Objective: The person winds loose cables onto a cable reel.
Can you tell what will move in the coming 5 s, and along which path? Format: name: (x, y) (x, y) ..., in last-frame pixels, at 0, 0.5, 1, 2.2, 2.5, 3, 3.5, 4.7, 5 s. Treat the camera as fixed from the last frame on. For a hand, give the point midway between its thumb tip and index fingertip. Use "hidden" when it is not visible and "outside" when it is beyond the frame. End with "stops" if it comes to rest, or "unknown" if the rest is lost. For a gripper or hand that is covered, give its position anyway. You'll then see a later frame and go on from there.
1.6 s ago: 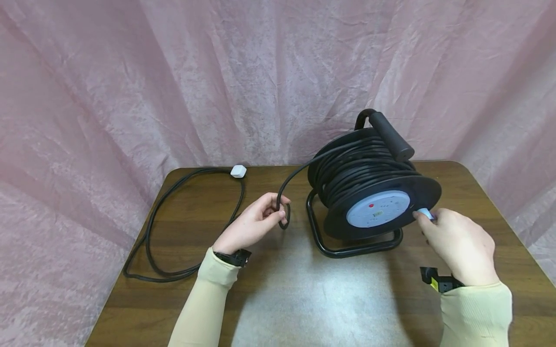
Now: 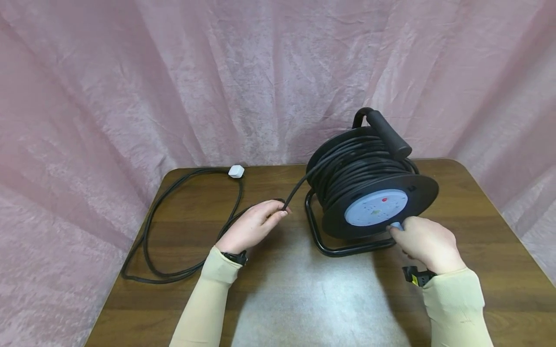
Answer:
black cable with white plug: (222, 230) (223, 230) (219, 231) (199, 263) (199, 263) (199, 262) (199, 262) (196, 258) (195, 257)
left hand: (286, 213) (286, 210) (280, 207) (271, 210) (271, 210) (269, 210) stops
right hand: (395, 239) (382, 244) (373, 244) (355, 246) (353, 249) (349, 249) (344, 248) (332, 246) (331, 243)

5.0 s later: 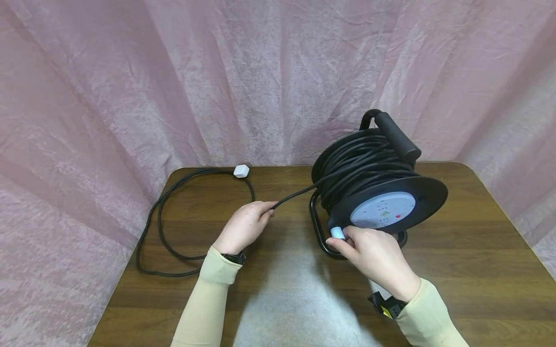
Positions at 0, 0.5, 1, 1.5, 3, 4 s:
right hand: (337, 245) (336, 243) (332, 238) (335, 232) (349, 216) (373, 202)

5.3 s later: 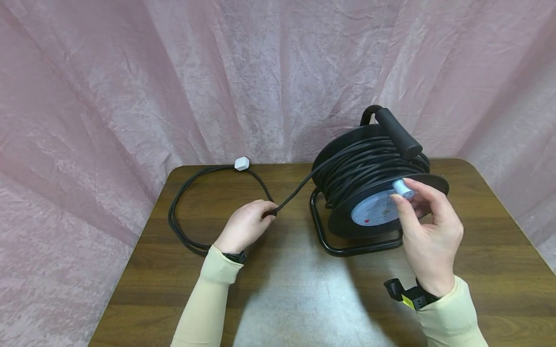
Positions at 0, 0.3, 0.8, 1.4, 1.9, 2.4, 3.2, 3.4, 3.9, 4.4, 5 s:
black cable with white plug: (202, 250) (203, 249) (204, 248) (204, 246) (206, 245) (209, 242) (211, 238) (211, 238) (214, 236) (216, 234) (218, 234)
right hand: (396, 189) (400, 188) (405, 186) (412, 185) (423, 185) (435, 186) (443, 190) (444, 191) (447, 198) (441, 205) (438, 212)

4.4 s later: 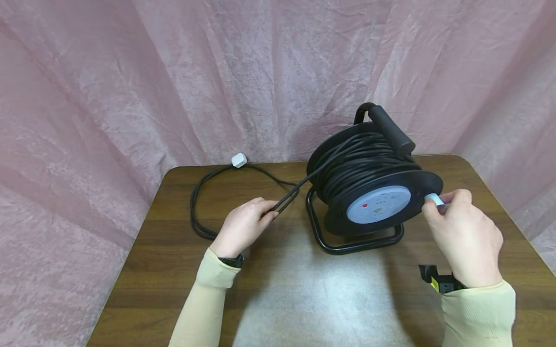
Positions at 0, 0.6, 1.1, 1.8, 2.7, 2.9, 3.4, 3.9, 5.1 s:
black cable with white plug: (211, 235) (213, 235) (216, 235) (217, 237) (236, 231) (240, 231) (253, 225) (258, 223) (258, 222)
left hand: (276, 210) (276, 214) (276, 213) (276, 214) (277, 216) (277, 216) (284, 218) stops
right hand: (435, 202) (432, 208) (429, 209) (425, 216) (409, 228) (414, 231) (409, 231) (406, 232) (399, 237)

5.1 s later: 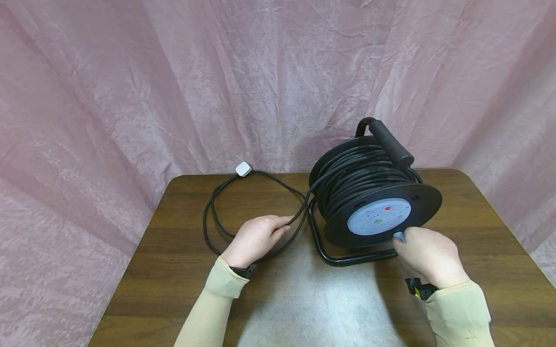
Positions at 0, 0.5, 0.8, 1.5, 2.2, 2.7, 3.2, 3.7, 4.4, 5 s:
right hand: (400, 247) (399, 249) (397, 249) (392, 250) (385, 253) (379, 254) (373, 254) (370, 256) (365, 256) (362, 256)

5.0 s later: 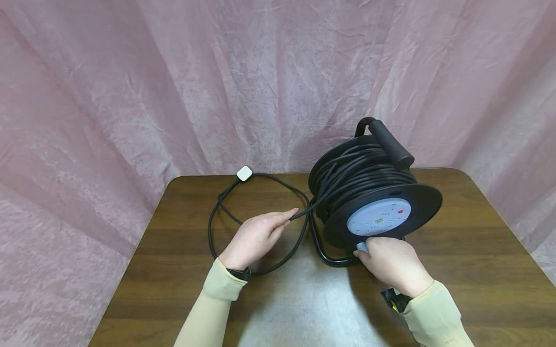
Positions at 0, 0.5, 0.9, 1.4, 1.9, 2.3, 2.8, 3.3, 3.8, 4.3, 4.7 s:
black cable with white plug: (262, 224) (262, 222) (261, 218) (260, 215) (262, 214) (263, 215) (265, 215) (269, 214) (273, 209) stops
left hand: (289, 216) (286, 213) (283, 208) (281, 206) (281, 206) (281, 207) (282, 207) (280, 207) (277, 204) stops
right hand: (363, 257) (360, 255) (354, 255) (349, 255) (344, 254) (340, 253) (336, 253) (334, 250) (330, 246) (328, 238) (329, 232)

